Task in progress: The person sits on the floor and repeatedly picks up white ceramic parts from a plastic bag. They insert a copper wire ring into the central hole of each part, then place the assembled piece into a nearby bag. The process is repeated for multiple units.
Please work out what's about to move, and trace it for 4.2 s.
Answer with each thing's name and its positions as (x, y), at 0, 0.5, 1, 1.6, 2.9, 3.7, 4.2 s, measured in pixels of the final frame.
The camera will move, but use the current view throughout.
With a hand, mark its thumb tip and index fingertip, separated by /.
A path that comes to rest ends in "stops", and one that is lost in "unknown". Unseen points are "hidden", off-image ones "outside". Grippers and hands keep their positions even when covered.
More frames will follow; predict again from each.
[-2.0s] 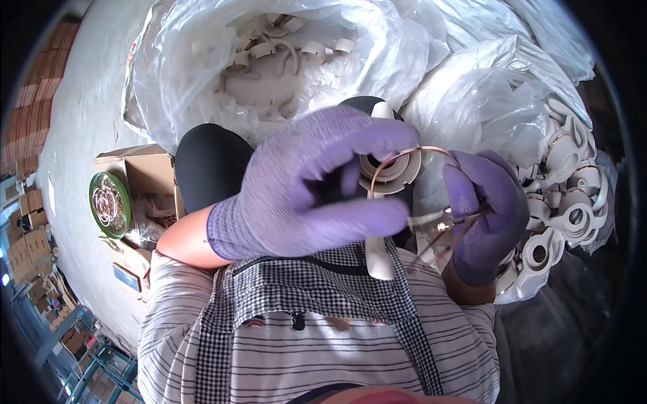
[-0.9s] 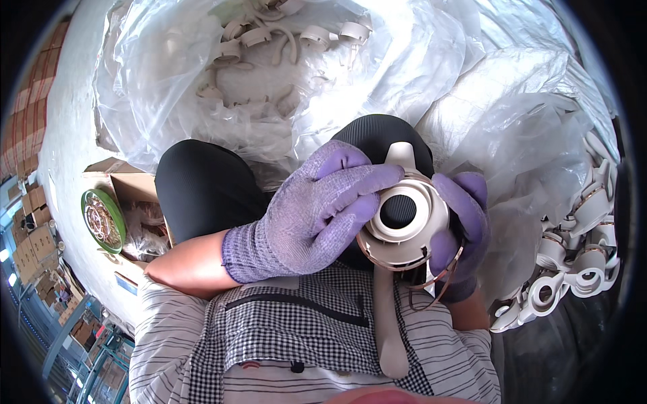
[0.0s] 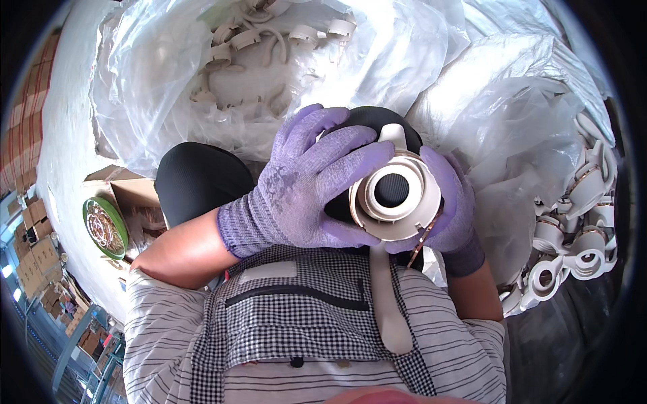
white jug top with handle: (394, 195) (386, 192) (382, 207) (375, 197) (429, 337) (600, 286) (560, 240)
copper ring: (394, 197) (385, 192) (381, 206) (374, 197) (458, 307) (598, 275) hidden
copper ring: (424, 239) (422, 236) (413, 247) (406, 245) (454, 319) (577, 306) (564, 252)
copper ring: (419, 250) (418, 248) (411, 261) (411, 250) (462, 322) (575, 311) hidden
left hand: (369, 236)/(381, 148) (365, 222)/(375, 142) (374, 244)/(391, 152) (371, 226)/(378, 147) (420, 353)/(469, 293) (344, 237)/(345, 162) (328, 224)/(330, 164)
right hand: (384, 239)/(408, 154) (379, 235)/(407, 140) (378, 239)/(403, 150) (371, 214)/(391, 142) (460, 304)/(438, 264) (594, 290)/(609, 279) (565, 246)/(567, 245)

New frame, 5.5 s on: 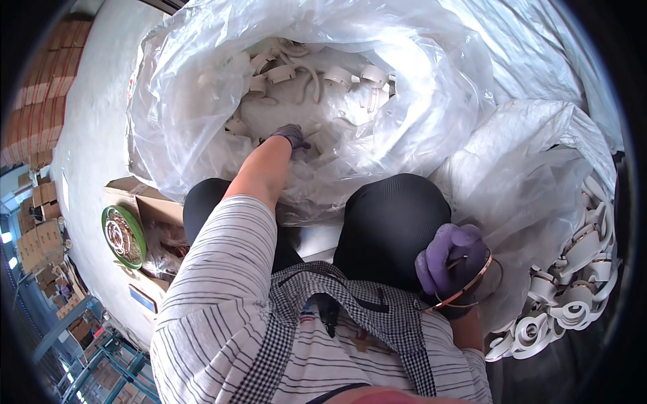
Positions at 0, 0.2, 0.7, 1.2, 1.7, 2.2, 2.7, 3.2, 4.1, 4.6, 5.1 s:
white jug top with handle: (311, 147) (317, 140) (395, 230) (408, 251) (408, 269) (406, 261) (412, 259) (411, 261) (412, 262) (411, 258) (405, 249)
copper ring: (460, 283) (454, 286) (451, 269) (443, 269) (443, 283) (414, 269) (411, 267) (406, 269) (403, 263) (403, 259) (398, 255)
copper ring: (471, 283) (469, 285) (475, 303) (477, 309) (483, 325) (494, 251) (442, 295) (412, 286) (422, 308) (421, 306) (420, 301)
left hand: (305, 148)/(299, 136) (328, 132)/(321, 117) (386, 346)/(387, 323) (390, 291)/(420, 219) (398, 304)/(417, 233) (390, 254)/(400, 229) (389, 249)/(404, 237) (380, 247)/(398, 226) (378, 307)/(400, 225) (376, 302)/(398, 224) (374, 299)/(399, 214)
right hand: (482, 244)/(457, 237) (474, 249)/(454, 238) (481, 237)/(458, 210) (468, 253)/(457, 223) (472, 263)/(459, 234) (484, 255)/(474, 229) (434, 264)/(450, 217) (434, 270)/(443, 227) (402, 310)/(426, 233) (401, 303)/(427, 227) (395, 287)/(426, 215)

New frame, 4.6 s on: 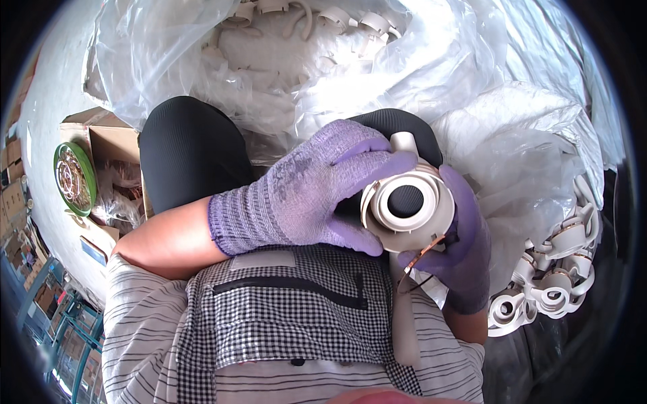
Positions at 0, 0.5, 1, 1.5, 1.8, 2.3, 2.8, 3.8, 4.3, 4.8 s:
white jug top with handle: (406, 206) (398, 195) (402, 175) (427, 209) (449, 279) (436, 285) (446, 290) (527, 294) (530, 324) hidden
copper ring: (405, 204) (398, 199) (405, 192) (438, 241) (432, 359) (433, 355) (435, 359) hidden hidden hidden
copper ring: (421, 263) (415, 258) (421, 252) (459, 281) (434, 354) (426, 343) (422, 344) hidden hidden (418, 221)
left hand: (368, 254)/(409, 158) (362, 250)/(413, 147) (384, 224)/(422, 145) (390, 280)/(461, 266) (380, 402)/(470, 386) outside/(463, 357) (392, 395)/(429, 390) (322, 196)/(339, 136) (294, 41)/(288, 30) (277, 90)/(274, 87)
right hand: (394, 258)/(435, 171) (385, 239)/(431, 159) (395, 230)/(435, 144) (438, 271)/(467, 172) (444, 321)/(510, 281) (447, 313)/(484, 271) (438, 315)/(463, 256) (539, 298)/(542, 297) (554, 344)/(567, 334) (445, 211)/(440, 205)

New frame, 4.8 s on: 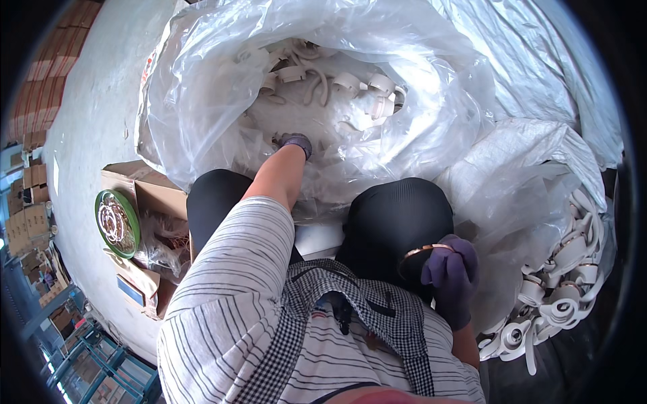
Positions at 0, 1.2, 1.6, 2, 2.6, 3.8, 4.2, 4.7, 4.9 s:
white jug top with handle: (283, 142) (405, 269) (413, 252) (422, 269) (426, 275) (432, 283) (428, 292) (425, 295) (429, 299)
copper ring: (427, 265) (418, 265) (441, 255) (425, 269) (442, 274) (451, 300) (455, 300) (451, 308) (440, 314)
left hand: (301, 151)/(298, 148) (415, 267)/(432, 229) (400, 238)/(412, 207) (398, 249)/(415, 213) (400, 280)/(422, 274) (400, 307)/(418, 304) (406, 317)/(432, 308) (412, 297)/(447, 258) (414, 313)/(433, 282)
right hand: (449, 253)/(443, 249) (441, 244)/(437, 235) (466, 242)/(454, 237) (452, 257)/(446, 251) (455, 266)/(458, 258) (487, 272)/(522, 252) (465, 321)/(472, 302) (468, 322)/(477, 306) (454, 317)/(465, 299)

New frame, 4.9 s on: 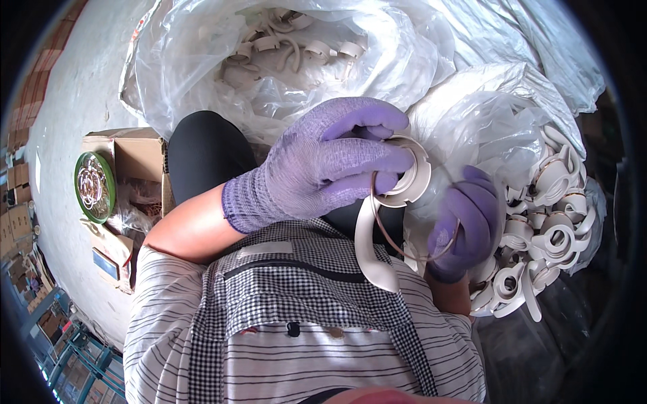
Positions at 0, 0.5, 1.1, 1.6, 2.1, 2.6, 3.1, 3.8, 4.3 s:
white jug top with handle: (396, 172) (402, 168) (397, 162) (391, 169) (391, 155) stops
copper ring: (416, 202) (399, 173) (393, 175) (391, 173) (387, 164) (392, 168) (390, 167) (394, 170) (385, 166)
left hand: (383, 190)/(397, 152) (393, 141)/(391, 121) (374, 150)/(387, 132) (371, 170)/(387, 134) (360, 167)/(372, 121) (364, 175)/(377, 130) (366, 183)/(377, 135) (373, 210)/(378, 133) (366, 216)/(389, 120)
right hand: (434, 213)/(442, 194) (418, 173)/(427, 141) (410, 185)/(416, 149) (381, 206)/(415, 148) (390, 180)/(404, 126) (380, 206)/(406, 134) (378, 218)/(399, 134) (374, 217)/(399, 134) (366, 201)/(400, 130)

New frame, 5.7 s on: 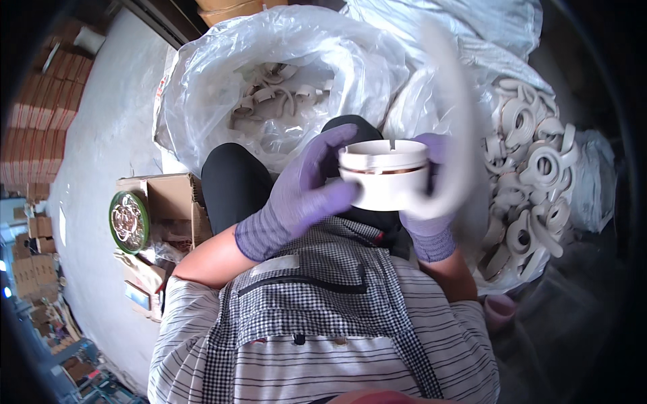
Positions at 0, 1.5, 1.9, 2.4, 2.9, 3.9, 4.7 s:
white jug top with handle: (384, 175) (571, 199) (565, 189) (565, 189) (565, 189) hidden hidden
clear plastic bag of assembled parts: (485, 177) (485, 177) (485, 177) (496, 179) (485, 163) (526, 142) (514, 143)
left hand: (364, 194)/(355, 133) (340, 210)/(345, 174) (370, 193)/(382, 160) (488, 92)/(496, 76) (477, 60)/(465, 52) unknown
right hand: (397, 164)/(422, 144) (570, 183)/(561, 191) (550, 179)/(557, 178) (560, 193)/(562, 183) (554, 185)/(554, 186) (586, 196)/(585, 197) (581, 190)/(581, 190)

